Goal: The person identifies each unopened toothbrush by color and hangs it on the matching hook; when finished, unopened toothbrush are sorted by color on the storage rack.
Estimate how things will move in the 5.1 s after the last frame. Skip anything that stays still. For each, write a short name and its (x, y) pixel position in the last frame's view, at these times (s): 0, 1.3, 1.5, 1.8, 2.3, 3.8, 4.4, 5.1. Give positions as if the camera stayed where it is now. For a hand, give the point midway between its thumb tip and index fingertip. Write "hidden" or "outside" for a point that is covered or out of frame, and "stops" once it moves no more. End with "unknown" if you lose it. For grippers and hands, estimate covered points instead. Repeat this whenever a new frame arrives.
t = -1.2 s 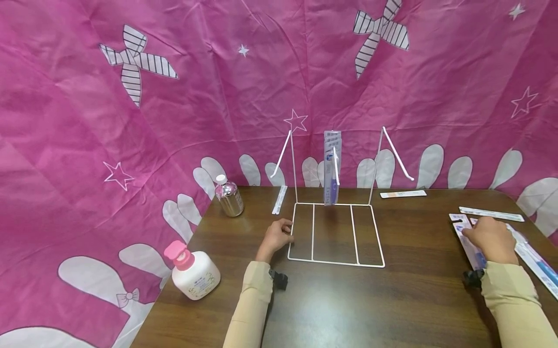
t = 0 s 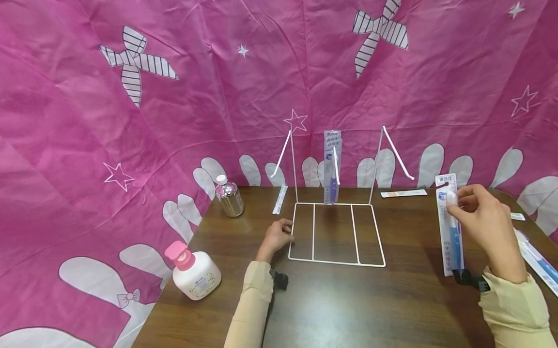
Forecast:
packaged blue toothbrush: (451, 226) (416, 217) (412, 214) (408, 212) (400, 199) (386, 164) (384, 161) (380, 159)
right hand: (453, 201) (422, 198) (418, 198) (413, 196) (407, 187) (389, 152) stops

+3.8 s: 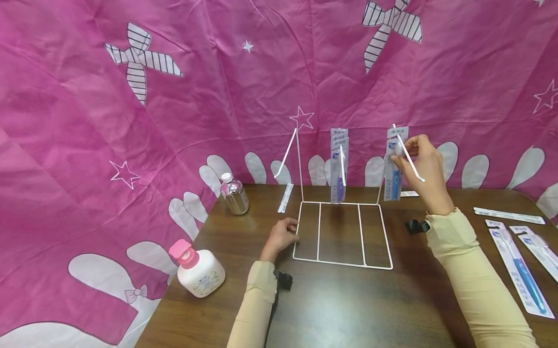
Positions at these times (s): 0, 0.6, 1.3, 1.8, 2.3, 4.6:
packaged blue toothbrush: (518, 267) (518, 267) (518, 267) (518, 267) (518, 267) (508, 245)
right hand: (399, 151) (397, 145) (397, 149) (411, 180) (450, 201) (512, 227)

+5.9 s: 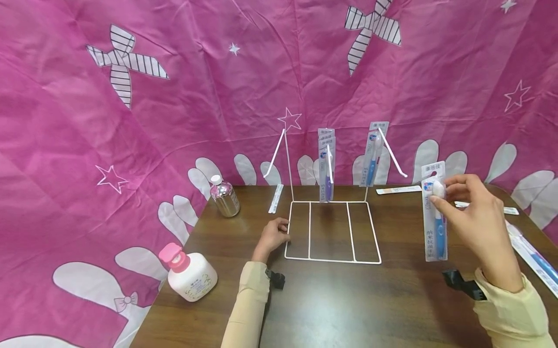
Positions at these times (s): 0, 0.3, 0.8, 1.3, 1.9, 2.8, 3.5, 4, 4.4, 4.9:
packaged blue toothbrush: (435, 213) (426, 213) (410, 212) (402, 207) (396, 201) (384, 177) (381, 164) (379, 162) (377, 161) (373, 160)
right hand: (440, 192) (434, 193) (417, 193) (408, 191) (402, 190) (390, 166) (383, 150) (382, 147) (382, 149) (397, 170)

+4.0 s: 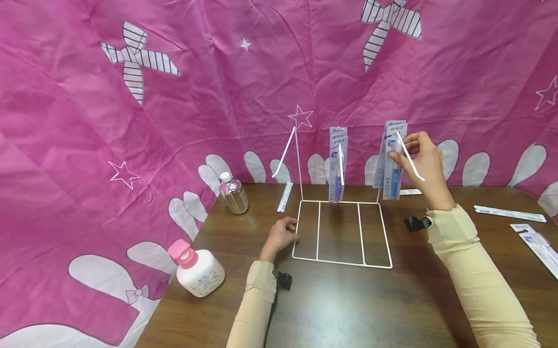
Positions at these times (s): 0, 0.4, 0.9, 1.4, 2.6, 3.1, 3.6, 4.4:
packaged blue toothbrush: (546, 257) (546, 257) (546, 257) (546, 257) (546, 257) (542, 250) (541, 248) (492, 222)
right hand: (397, 147) (397, 149) (413, 171) (459, 202) unknown

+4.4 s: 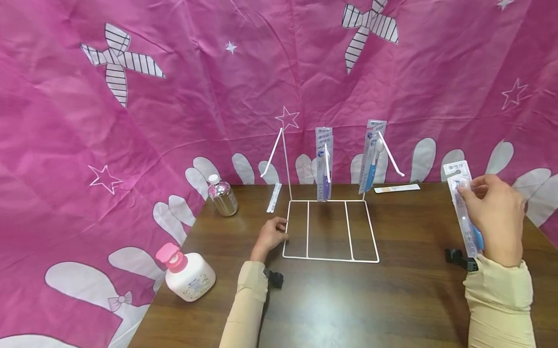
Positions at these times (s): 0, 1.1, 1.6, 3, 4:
packaged blue toothbrush: (466, 213) (417, 212) (401, 210) (382, 170) (375, 165)
right hand: (467, 187) (421, 191) (405, 194) (384, 154) (383, 151)

